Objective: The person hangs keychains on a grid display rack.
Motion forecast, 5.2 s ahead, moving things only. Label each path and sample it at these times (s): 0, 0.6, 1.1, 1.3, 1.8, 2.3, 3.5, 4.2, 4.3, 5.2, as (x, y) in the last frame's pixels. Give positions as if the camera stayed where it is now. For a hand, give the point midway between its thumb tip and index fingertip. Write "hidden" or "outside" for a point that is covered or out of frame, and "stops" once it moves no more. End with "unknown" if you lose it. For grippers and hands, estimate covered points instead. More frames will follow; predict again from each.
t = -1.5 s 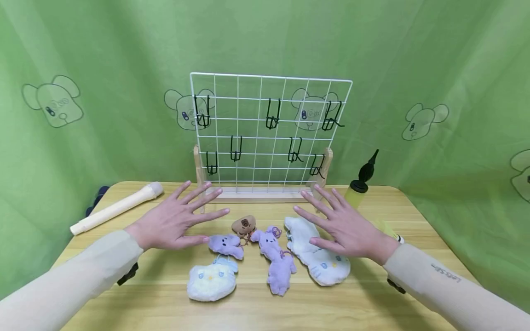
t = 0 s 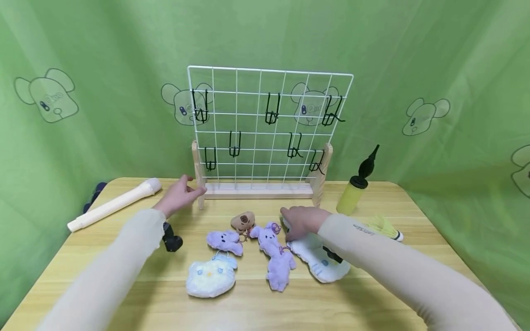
white cat plush keychain: (302, 245) (304, 245) (306, 245) (306, 244) (309, 238) (306, 232) (257, 187) (225, 167) (219, 163) (202, 152)
right hand: (297, 227) (300, 231) (298, 223) (301, 224) (300, 216) (308, 204) (273, 157) (234, 134) (231, 129) (212, 110)

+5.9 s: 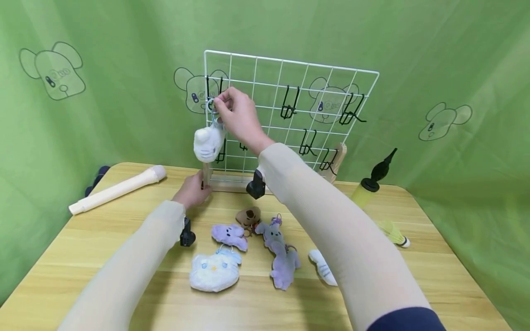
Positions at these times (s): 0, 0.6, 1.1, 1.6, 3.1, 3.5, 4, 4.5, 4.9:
white cat plush keychain: (325, 268) (325, 268) (325, 268) (325, 268) (343, 277) (345, 279) (345, 279) (343, 278) (338, 274)
right hand: (229, 104) (241, 120) (290, 182) (337, 235) (336, 254) (338, 257) (338, 257) (332, 252) (329, 244)

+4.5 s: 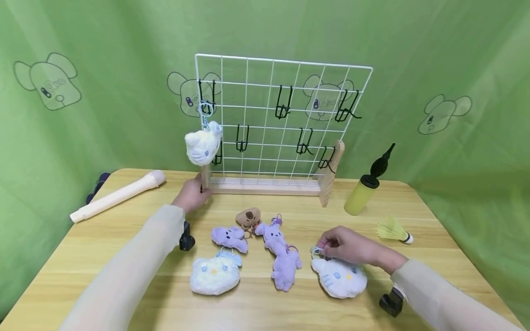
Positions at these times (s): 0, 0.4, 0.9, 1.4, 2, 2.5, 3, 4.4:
white cat plush keychain: (340, 278) (334, 274) (317, 261) (307, 225) (285, 155) (278, 147) stops
right hand: (332, 251) (328, 243) (324, 227) (322, 189) (310, 118) (301, 116) (304, 113) (239, 249)

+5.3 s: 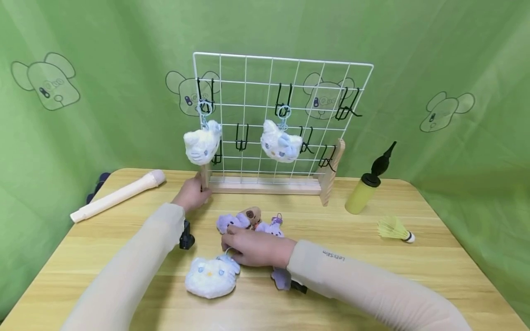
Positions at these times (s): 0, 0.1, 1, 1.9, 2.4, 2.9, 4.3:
white cat plush keychain: (211, 277) (212, 277) (225, 262) (317, 194) (349, 156) (341, 149) (340, 147)
right hand: (242, 252) (243, 254) (248, 232) (336, 154) (378, 112) (368, 112) (372, 133)

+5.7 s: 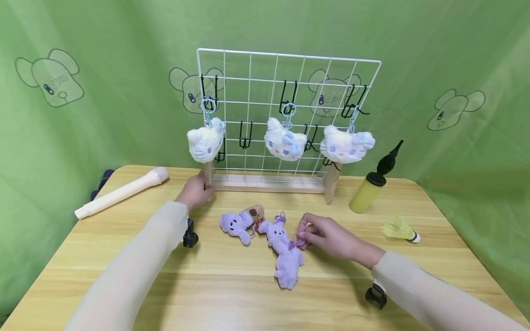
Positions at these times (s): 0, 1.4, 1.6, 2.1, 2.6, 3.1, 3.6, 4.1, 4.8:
purple bunny plush keychain: (288, 268) (284, 215) (290, 213) (281, 203) (270, 198) (248, 175) (241, 174) (238, 170) (244, 165)
right hand: (313, 234) (306, 197) (305, 185) (288, 173) (276, 166) (266, 152) (261, 144) (260, 147) (277, 184)

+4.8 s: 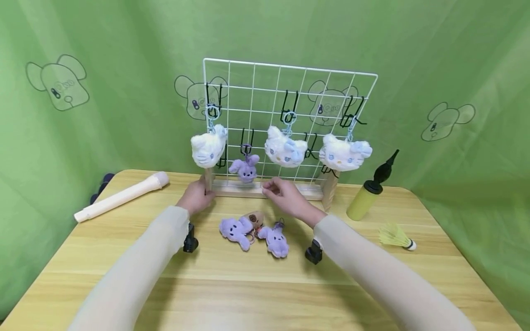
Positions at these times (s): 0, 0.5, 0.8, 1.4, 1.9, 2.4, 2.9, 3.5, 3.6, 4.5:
purple bunny plush keychain: (276, 242) (276, 242) (281, 245) (283, 246) (291, 235) (305, 208) (309, 181) (305, 181) stops
right hand: (277, 189) (291, 222) (291, 225) (296, 224) (307, 211) (326, 186) (333, 160) (328, 161) (328, 162) (330, 179)

